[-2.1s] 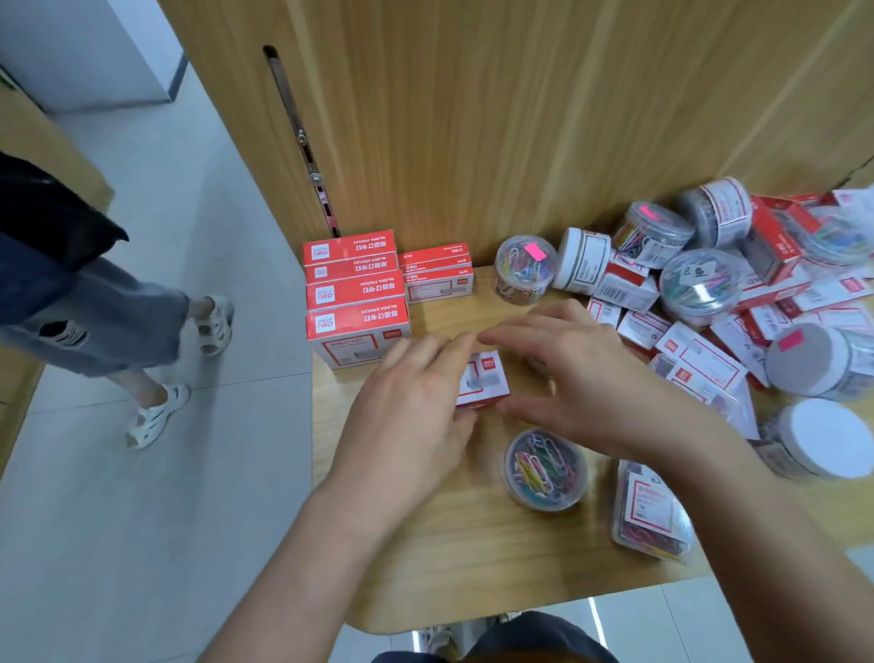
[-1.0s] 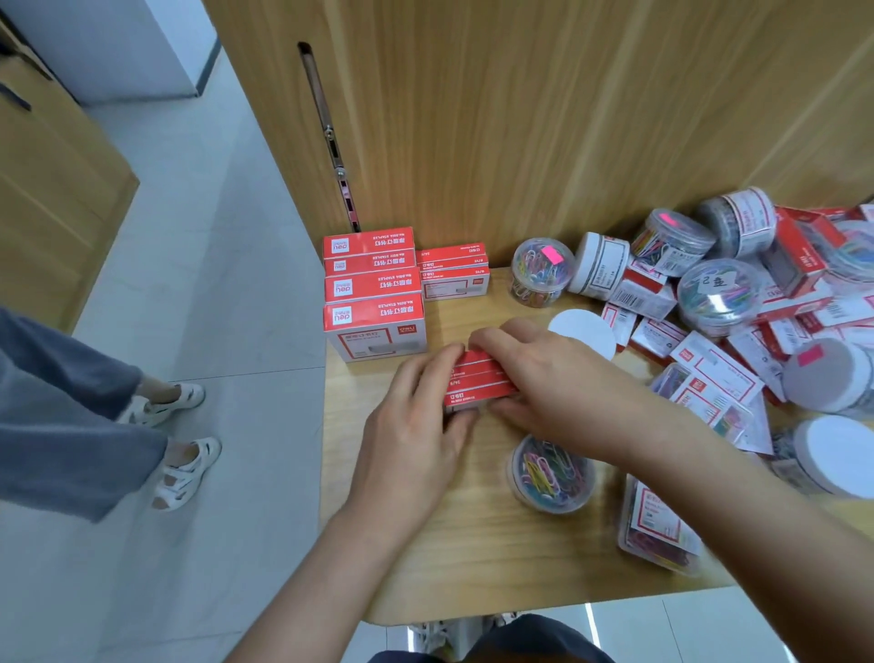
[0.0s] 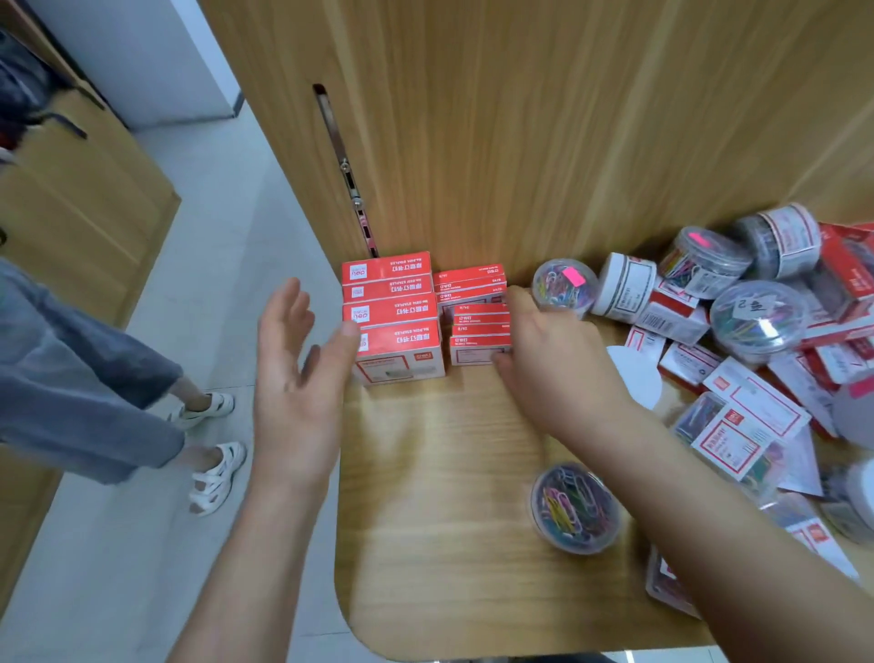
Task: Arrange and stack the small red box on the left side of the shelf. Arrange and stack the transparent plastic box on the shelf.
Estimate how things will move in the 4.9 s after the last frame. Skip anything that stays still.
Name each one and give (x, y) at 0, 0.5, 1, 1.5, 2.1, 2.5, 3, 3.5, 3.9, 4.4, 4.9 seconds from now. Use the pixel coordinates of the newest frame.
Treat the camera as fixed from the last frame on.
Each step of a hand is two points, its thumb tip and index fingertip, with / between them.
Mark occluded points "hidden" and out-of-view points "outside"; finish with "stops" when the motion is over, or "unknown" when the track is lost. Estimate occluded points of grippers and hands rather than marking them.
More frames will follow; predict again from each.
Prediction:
round clear tub of colored paper clips: (575, 507) (575, 507) (575, 507) (575, 507) (575, 507) (578, 505) (519, 421) (521, 445) stops
clear rectangular plastic box of clips: (669, 581) (669, 581) (669, 581) (669, 581) (669, 581) (669, 581) (669, 581) (628, 508) (611, 480) (682, 540) (638, 516)
clear rectangular plastic box of pink clips: (813, 540) (813, 540) (813, 540) (813, 540) (813, 540) (813, 540) (813, 540) (699, 558) (683, 543) (696, 539) (696, 539)
clear rectangular plastic box of multicolored clips: (731, 446) (731, 446) (731, 446) (731, 446) (731, 446) (731, 446) (731, 446) (731, 446) (731, 446) (731, 446) (712, 443)
left hand: (356, 323)/(304, 275) (394, 302)/(380, 270) (419, 372)/(373, 280) (417, 367)/(365, 267) (407, 374)/(354, 263) (608, 526)/(596, 458) (545, 471)/(550, 430) (646, 573)/(647, 490) (588, 533)/(616, 430) (631, 583)/(734, 478) (650, 568)/(649, 458)
right hand: (514, 341)/(504, 299) (467, 336)/(485, 288) (456, 340)/(471, 283) (439, 350)/(478, 259) (469, 336)/(483, 266) (673, 388)/(666, 329) (808, 658)/(839, 504) outside/(723, 568) (690, 589)/(690, 468) (765, 550)/(760, 461) (725, 497)/(721, 410)

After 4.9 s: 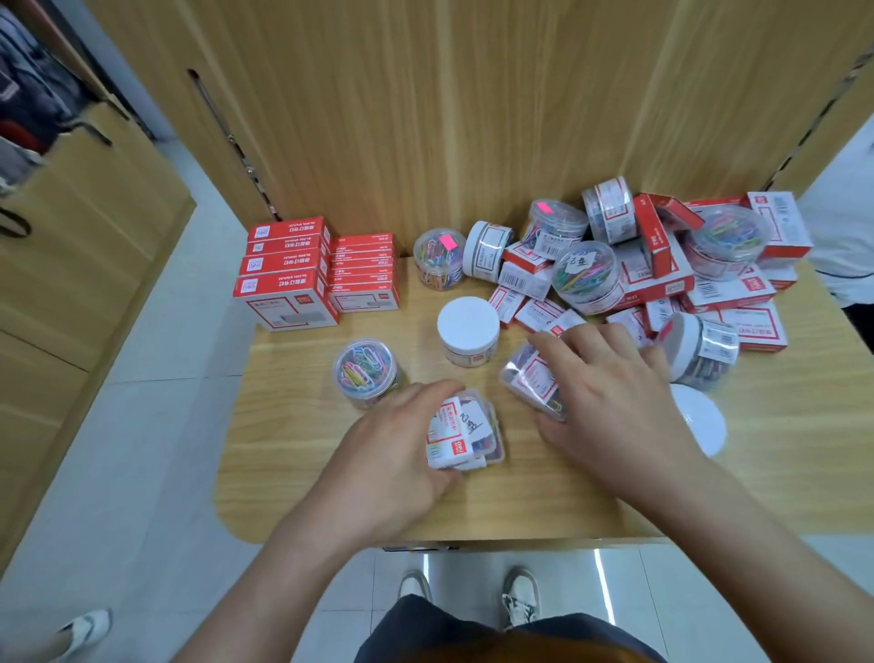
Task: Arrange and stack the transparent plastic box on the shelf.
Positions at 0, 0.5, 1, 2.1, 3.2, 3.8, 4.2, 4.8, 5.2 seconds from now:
clear rectangular plastic box of multicolored clips: (539, 379) (522, 374) (473, 418) (493, 405) stops
small white-lidded labeled jar: (488, 250) (488, 250) (488, 250) (478, 252) (459, 255) stops
clear round clip tub with pink sticker: (440, 257) (440, 257) (440, 257) (444, 253) (447, 311) stops
tiny red and white staple box: (527, 257) (527, 257) (527, 257) (527, 257) (527, 257) (527, 257) (473, 249) (380, 298) (288, 347)
white and red paper clip carton: (526, 278) (526, 278) (526, 278) (526, 278) (526, 278) (526, 278) (508, 271) (472, 258) (438, 246)
left hand: (463, 473)/(471, 382) (470, 491)/(458, 356) (488, 465)/(479, 369) (463, 281)/(459, 252) (457, 258)/(457, 247) (524, 315)/(485, 285) (478, 262)/(464, 257) (388, 323)/(385, 303) (298, 372)/(290, 345)
right hand: (547, 424)/(547, 349) (529, 431)/(514, 327) (479, 454)/(474, 351) (489, 272)/(495, 232) (461, 268)/(490, 255) (555, 310)/(558, 258) (533, 307)/(526, 268) (497, 265)/(494, 256) (430, 233)/(422, 207)

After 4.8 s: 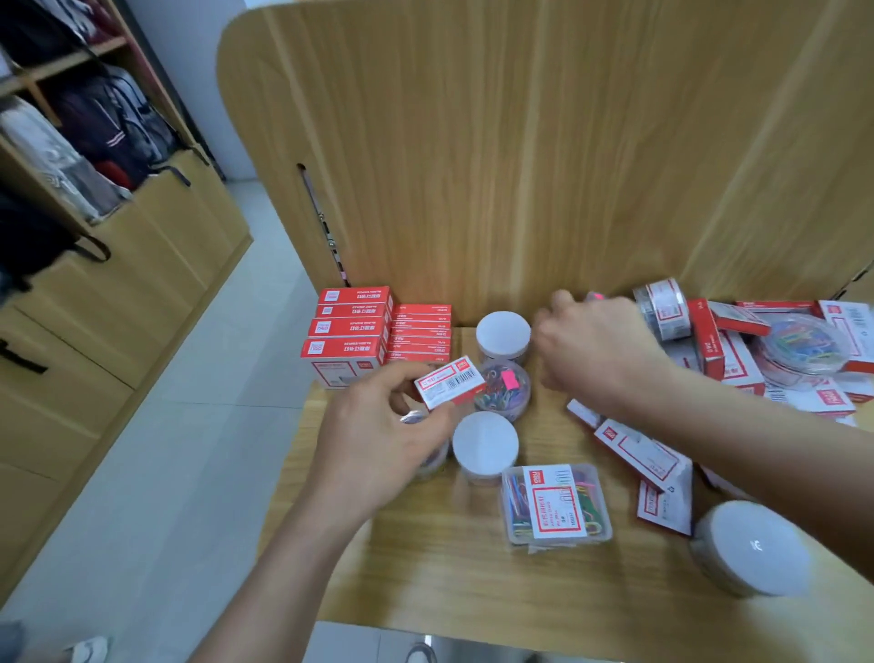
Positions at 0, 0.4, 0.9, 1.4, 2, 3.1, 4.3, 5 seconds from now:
tiny red and white staple box: (449, 383) (353, 419) (326, 454) (325, 452) (325, 452) (325, 452) (325, 452) (336, 456)
slim white and red staple box: hidden (470, 331) (359, 484) (377, 495) (359, 471) (432, 423) (415, 369) (415, 373)
white and red paper clip carton: (538, 353) (511, 345) (357, 526) (403, 522) stops
left hand: (453, 407)/(453, 388) (357, 442)/(355, 417) (331, 523)/(354, 467) (353, 527)/(358, 490) (328, 507)/(341, 463) (418, 458)/(415, 389) (351, 377)/(315, 301) (376, 491)/(378, 457)
right hand: (558, 352)/(555, 342) (513, 336)/(505, 310) (386, 533)/(371, 499) (420, 558)/(403, 509) (402, 487)/(389, 433) (459, 416)/(459, 395) (438, 359)/(445, 354) (393, 511)/(405, 466)

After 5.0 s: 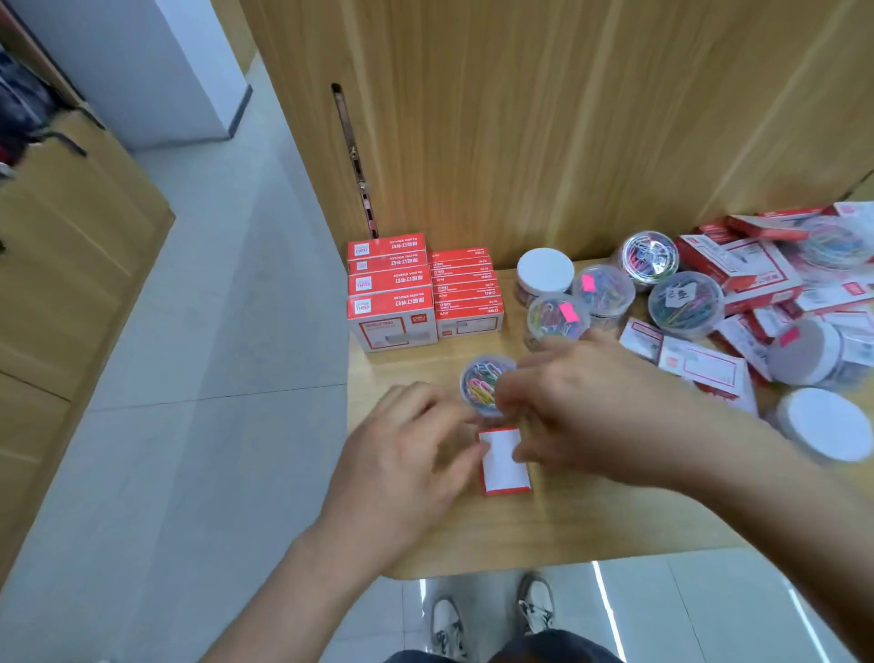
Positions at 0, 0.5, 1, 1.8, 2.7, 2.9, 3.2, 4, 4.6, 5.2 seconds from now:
clear rectangular plastic box of multicolored clips: (664, 421) (664, 421) (664, 421) (664, 421) (664, 421) (664, 421) (673, 418) (696, 424) (719, 431) (719, 431)
tiny red and white staple box: (419, 414) (418, 417) (410, 399) (420, 429) (425, 428) stops
white and red paper clip carton: (504, 461) (482, 465) (459, 463) (479, 429) (589, 427) (765, 438) (770, 465) (767, 473) stops
white-lidded jar with pink sticker: (818, 351) (818, 351) (818, 351) (818, 351) (818, 351) (818, 351) (818, 351) (818, 351) outside outside
slim white and red staple box: (702, 365) (702, 365) (702, 365) (702, 365) (702, 365) (702, 365) (702, 365) (702, 365) (702, 365) (645, 359)
left hand: (481, 439)/(472, 406) (435, 445)/(431, 395) (393, 386)/(424, 389) (407, 441)/(426, 414) (554, 486)/(540, 385) (662, 491)/(640, 385) (677, 464)/(659, 405) (693, 455)/(716, 371) (761, 337)/(766, 315) (638, 364)/(657, 336)
right hand: (509, 455)/(508, 409) (535, 459)/(531, 469) (489, 480)/(491, 464) (495, 394)/(447, 440) (585, 475)/(582, 399) (750, 495)/(769, 407) (767, 503)/(768, 435) (826, 392)/(832, 323) outside (727, 397)/(723, 353)

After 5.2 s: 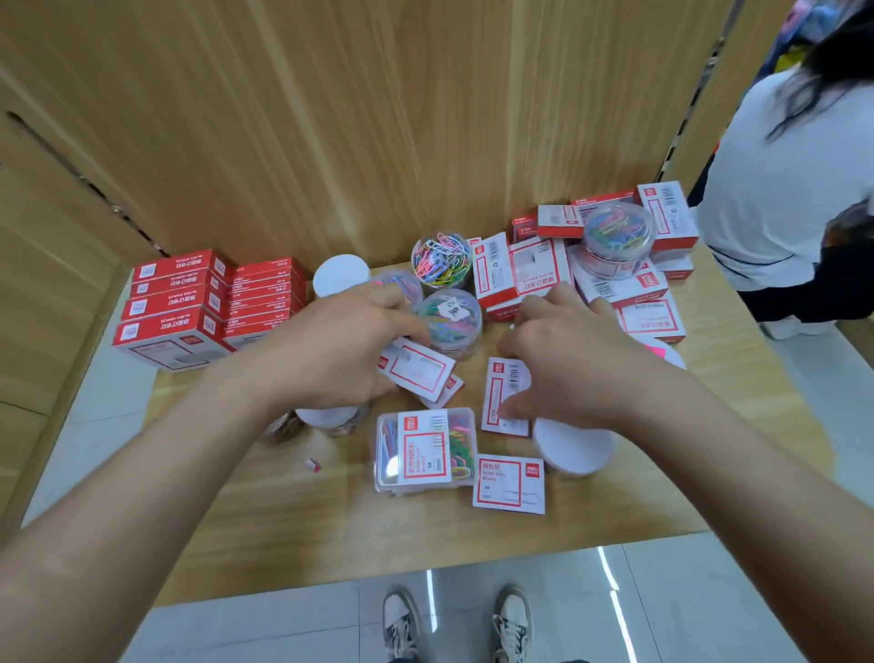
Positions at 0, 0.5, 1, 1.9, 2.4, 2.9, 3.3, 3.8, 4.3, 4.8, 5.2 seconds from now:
round clear tub of colored paper clips: (281, 425) (281, 425) (281, 425) (281, 425) (281, 425) (281, 425) (281, 425) (281, 425) (281, 425) (281, 425) (271, 404)
slim white and red staple box: (417, 368) (411, 336) (416, 319) (403, 309) (390, 337) (289, 379) (231, 359) (262, 350) stops
slim white and red staple box: (507, 396) (505, 354) (463, 331) (444, 318) (427, 316) (334, 358) (295, 348) (260, 339) stops
left hand: (405, 374)/(432, 343) (408, 369)/(424, 320) (433, 359)/(454, 293) (436, 379)/(417, 244) (389, 396)/(423, 261) (317, 415)/(289, 348) (216, 388)/(205, 313) (210, 374)/(216, 366) (239, 364)/(234, 345) (199, 375)/(215, 362) (275, 449)/(251, 375)
right hand: (490, 405)/(505, 356) (486, 341)/(500, 306) (408, 337)/(404, 310) (431, 312)/(415, 268) (410, 323)/(385, 284) (314, 332)/(306, 344) (240, 359)/(233, 332) (271, 343)/(264, 327) (282, 349)/(267, 329) (310, 349)/(308, 322) (284, 409)/(282, 352)

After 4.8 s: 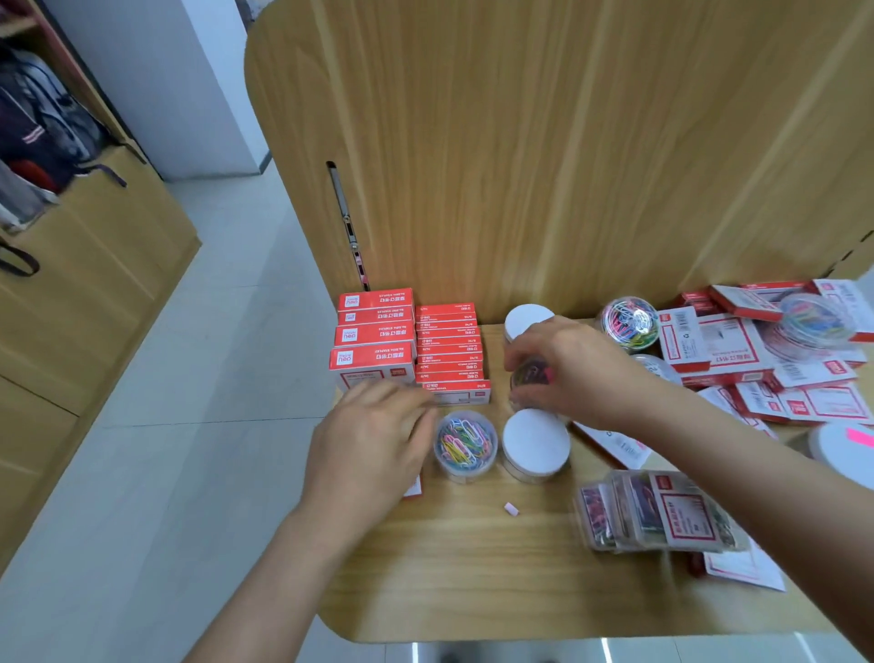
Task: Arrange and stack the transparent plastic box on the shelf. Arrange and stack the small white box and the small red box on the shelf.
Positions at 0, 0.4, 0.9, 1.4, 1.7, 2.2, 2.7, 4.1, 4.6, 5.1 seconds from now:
round clear tub of colored paper clips: (464, 444) (466, 444) (459, 438) (722, 476) outside outside outside stops
plain white-lidded jar: (535, 444) (535, 444) (533, 445) (846, 430) outside outside stops
wide clear tub of pastel paper clips: (811, 325) (811, 325) (811, 325) (811, 325) (811, 325) (811, 325) (825, 324) (818, 448) stops
white and red barcode carton: (847, 308) (847, 308) (847, 308) (847, 308) (847, 308) (847, 308) (847, 308) outside outside outside
large white and red heavy-duty staple box: (728, 347) (728, 347) (728, 347) (728, 347) (728, 347) (728, 347) hidden (767, 356) (772, 296) (773, 345)
left hand: (431, 409)/(432, 397) (487, 490)/(470, 414) (472, 479)/(459, 398) (788, 582)/(764, 417) outside outside (873, 355)/(827, 292) (848, 379)/(807, 328) (832, 261)/(825, 282) (852, 293)/outside
right hand: (513, 394)/(507, 369) (523, 453)/(506, 395) (526, 476)/(528, 418) outside/(812, 380) outside outside outside outside outside outside

